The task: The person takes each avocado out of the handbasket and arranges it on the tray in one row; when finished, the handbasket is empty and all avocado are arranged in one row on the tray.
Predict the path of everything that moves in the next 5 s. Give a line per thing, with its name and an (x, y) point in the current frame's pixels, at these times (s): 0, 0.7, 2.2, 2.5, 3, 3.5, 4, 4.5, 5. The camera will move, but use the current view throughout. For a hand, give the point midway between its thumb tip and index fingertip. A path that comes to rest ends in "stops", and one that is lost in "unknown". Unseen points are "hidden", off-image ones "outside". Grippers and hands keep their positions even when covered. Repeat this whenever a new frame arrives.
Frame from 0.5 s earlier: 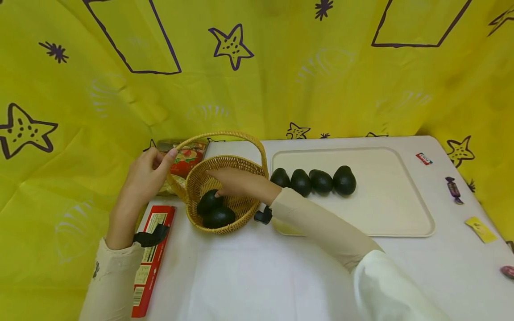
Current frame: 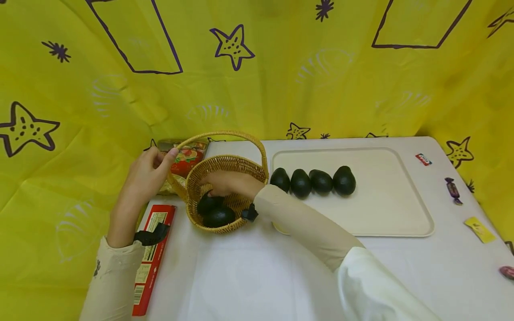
dark green avocado: (210, 202) (214, 194) (220, 183) (235, 187) (307, 181) (371, 168) (369, 181) stops
right hand: (206, 191) (221, 192) (222, 183) (240, 185) (317, 180) (378, 168) (375, 182) (375, 181) (347, 175)

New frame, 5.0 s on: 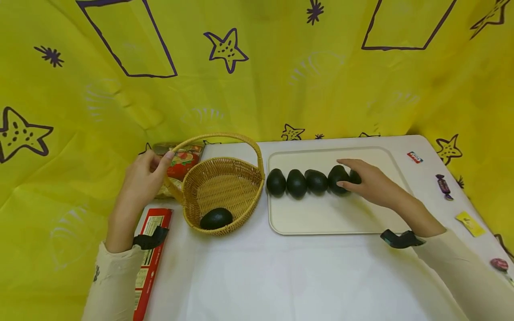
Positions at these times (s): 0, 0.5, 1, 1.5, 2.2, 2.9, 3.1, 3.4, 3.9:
dark green avocado: (216, 218) (216, 218) (216, 218) (216, 215) (223, 205) (220, 203) (220, 203) (218, 203) (222, 196)
right hand: (341, 173) (259, 195) (218, 212) (216, 212) (218, 202) (224, 209) (225, 209) (223, 210) (224, 197)

